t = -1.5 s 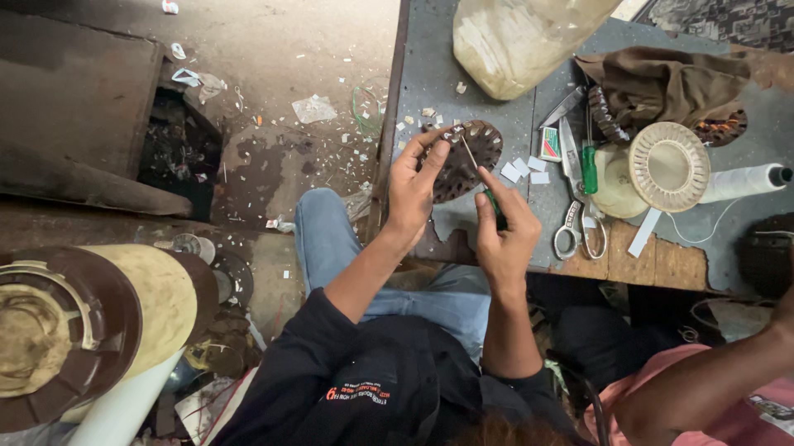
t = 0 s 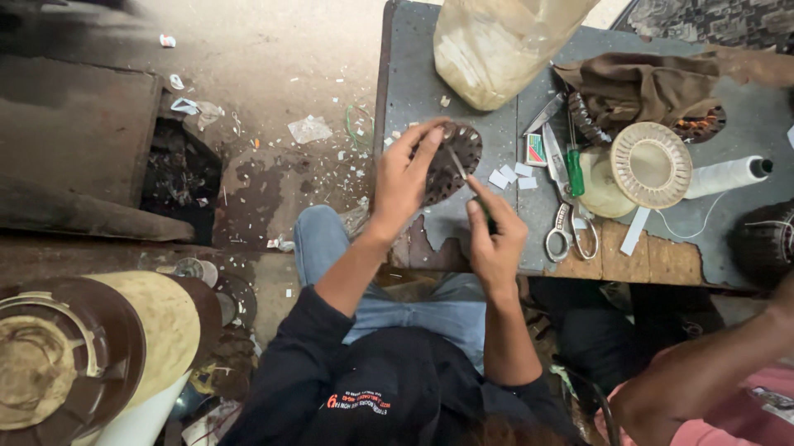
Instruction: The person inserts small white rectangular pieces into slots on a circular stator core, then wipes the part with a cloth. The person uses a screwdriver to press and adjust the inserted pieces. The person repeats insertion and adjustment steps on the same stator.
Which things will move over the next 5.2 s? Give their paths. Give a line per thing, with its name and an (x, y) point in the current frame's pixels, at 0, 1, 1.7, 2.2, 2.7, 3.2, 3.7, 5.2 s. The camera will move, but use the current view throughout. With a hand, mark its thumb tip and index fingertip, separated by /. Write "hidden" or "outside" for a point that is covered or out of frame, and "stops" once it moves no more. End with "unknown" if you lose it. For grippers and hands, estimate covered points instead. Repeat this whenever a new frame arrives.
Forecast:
green-handled screwdriver: (473, 190) (469, 187) (461, 176) (478, 170) (477, 166) (485, 219) (466, 197) (465, 194)
left hand: (437, 130)/(445, 122) (428, 148)/(435, 141) (426, 150)/(430, 134) (431, 145)/(435, 131) (428, 140)/(425, 127) (427, 141)/(435, 135) (421, 154)/(436, 142) (426, 160)/(437, 148)
right hand: (473, 202)/(473, 178) (464, 197)/(468, 173) (458, 195)/(456, 167) (483, 193)/(476, 164) (479, 188)/(471, 155) (482, 225)/(485, 201) (464, 210)/(467, 186) (464, 210)/(466, 184)

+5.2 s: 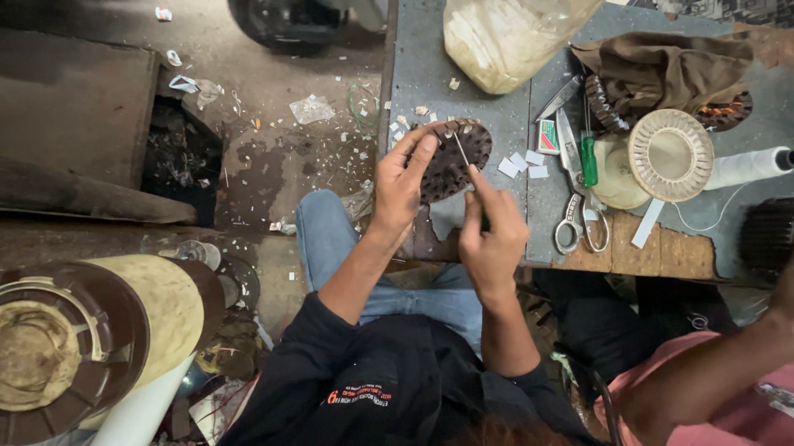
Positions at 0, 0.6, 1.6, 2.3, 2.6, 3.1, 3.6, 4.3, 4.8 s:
green-handled screwdriver: (473, 177) (461, 157) (466, 175) (460, 180) (446, 161) (466, 176) (595, 195) (617, 197) (605, 183)
brown cloth: (664, 71) (664, 71) (664, 71) (664, 71) (664, 71) (664, 71) (664, 71) (664, 71) (640, 159)
left hand: (430, 141)/(442, 128) (427, 140)/(429, 113) (443, 117)/(446, 111) (427, 137)/(431, 124) (426, 138)/(429, 114) (426, 136)/(431, 127) (431, 134)/(440, 124) (431, 133)/(438, 123) (431, 127)/(438, 115)
right hand: (471, 194)/(474, 167) (457, 177)/(459, 149) (471, 197)/(471, 171) (459, 193)/(462, 168) (448, 185)/(448, 157) (470, 191)/(467, 167) (595, 221)/(605, 194) (618, 194)/(654, 189) (635, 173)/(689, 134)

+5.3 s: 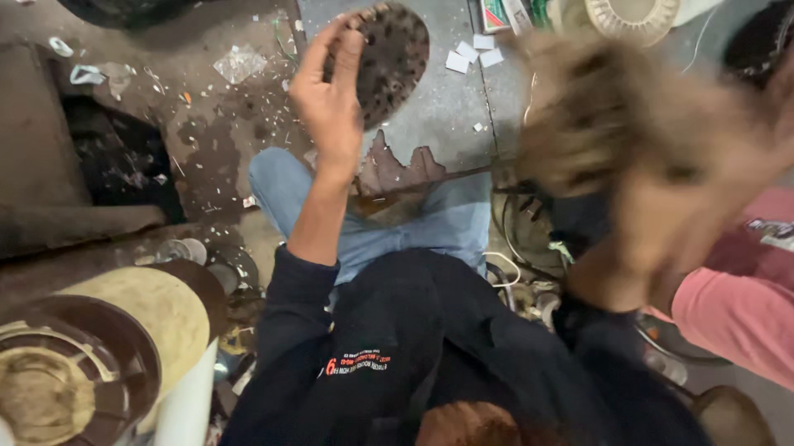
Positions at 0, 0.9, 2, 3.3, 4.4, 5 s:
dark round slotted stator core: (387, 64) (167, 144) (184, 148) (210, 87) (376, 59) (379, 56)
brown cloth: (608, 118) hidden outside (345, 148) (401, 96) (395, 138)
left hand: (349, 33)/(342, 10) (98, 162)/(100, 129) (122, 158)/(133, 135) (144, 77)/(149, 48) (344, 19)/(351, 5) (338, 3)/outside

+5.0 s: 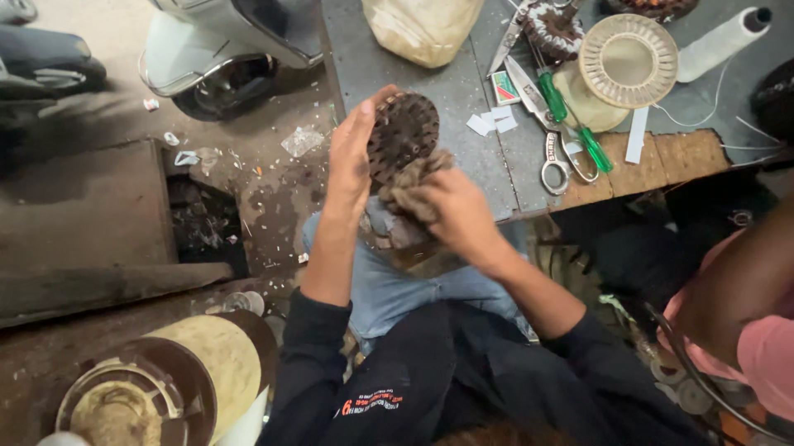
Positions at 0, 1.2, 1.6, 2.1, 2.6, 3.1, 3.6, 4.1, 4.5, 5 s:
dark round slotted stator core: (401, 136) (420, 153) (354, 170) (358, 162) (369, 160) (366, 162) (411, 167) (415, 151) (409, 152) (419, 148)
brown cloth: (416, 198) (530, 93) (372, 140) (400, 91) (404, 94) (462, 117) (513, 9) stops
small white rectangular piece: (506, 124) (506, 124) (506, 124) (506, 124) (506, 124) (506, 124) (506, 124) (506, 124) (501, 166) (510, 213)
left hand: (368, 103)/(395, 93) (409, 146)/(403, 120) (312, 165)/(342, 137) (296, 164)/(329, 125) (318, 152)/(336, 129) (320, 154)/(332, 126) (359, 149)/(391, 136) (401, 150)/(388, 129) (389, 152)/(380, 131) (413, 160)/(394, 136)
right hand: (431, 207)/(417, 184) (498, 125)/(504, 88) (363, 200)/(343, 159) (367, 162)/(357, 136) (409, 142)/(390, 113) (497, 145)/(477, 112) (425, 235)/(449, 101) (426, 183)/(455, 98) (498, 198)/(499, 173) (520, 219)/(524, 210)

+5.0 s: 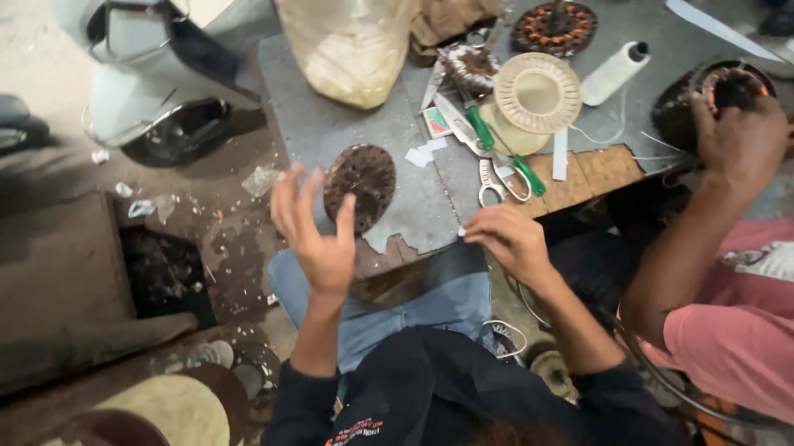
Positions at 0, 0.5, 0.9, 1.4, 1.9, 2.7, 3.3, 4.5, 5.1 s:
dark round slotted stator core: (360, 188) (360, 188) (360, 188) (360, 188) (362, 192) (359, 195) (366, 171) (355, 198) (358, 198)
small white rectangular piece: (463, 232) (391, 201) (382, 206) (388, 180) (359, 182) (353, 178) (352, 191) stops
left hand: (352, 203)/(328, 184) (394, 205)/(388, 196) (378, 206)/(374, 200) (337, 199)/(305, 176) (338, 203)/(333, 181) (339, 202)/(328, 178) (351, 193)/(342, 183) (329, 211)/(330, 190) (335, 211)/(334, 190)
right hand: (471, 238)/(472, 230) (408, 208)/(403, 194) (397, 209)/(394, 185) (380, 191)/(385, 179) (352, 186)/(353, 178) (351, 191)/(354, 178) (370, 200)/(366, 177) (354, 199)/(353, 189) (351, 196)/(355, 185)

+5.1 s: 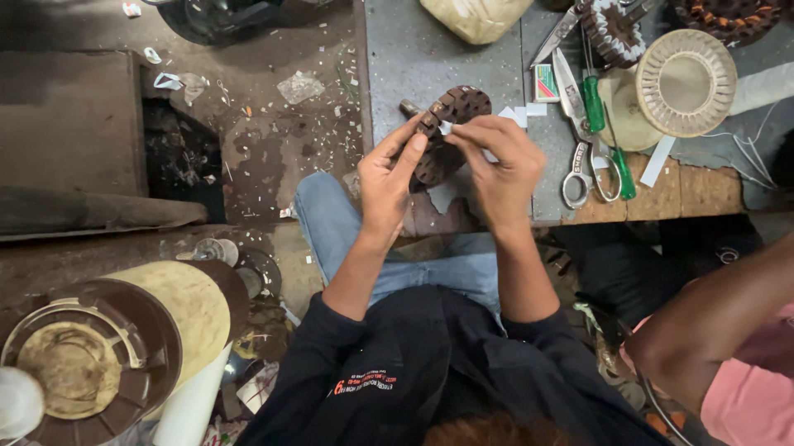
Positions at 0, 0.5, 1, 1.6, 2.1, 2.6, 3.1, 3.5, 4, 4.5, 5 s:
dark round slotted stator core: (448, 134) (435, 140) (448, 142) (466, 127) (466, 127) (466, 127) (455, 140) (453, 135) (448, 138) (447, 139) (477, 119)
small white rectangular piece: (445, 128) (425, 124) (435, 124) (474, 106) (474, 106) (474, 106) (471, 109) (469, 111) (461, 115) (461, 117) (495, 104)
small white rectangular piece: hidden hidden hidden (523, 118) (482, 151) (465, 146) (464, 121) (458, 121) (448, 120) (447, 121) (480, 106)
small white rectangular piece: hidden hidden hidden hidden hidden hidden hidden hidden hidden (515, 123) (480, 148)
left hand: (419, 140)/(422, 116) (417, 125)/(412, 104) (439, 125)/(425, 103) (457, 140)/(436, 105) (475, 154)/(473, 141) (439, 152)/(438, 129) (433, 134)/(443, 104) (424, 134)/(434, 106) (436, 133)/(430, 100) (452, 125)/(420, 92) (472, 150)/(471, 136)
right hand: (451, 131)/(461, 119) (538, 117)/(542, 106) (519, 122)/(522, 103) (518, 133)/(523, 118) (493, 158)/(496, 144) (473, 154)/(481, 137) (469, 120)/(473, 115) (462, 130)/(472, 118) (536, 117)/(541, 106) (512, 133)/(521, 118) (486, 158)/(491, 143)

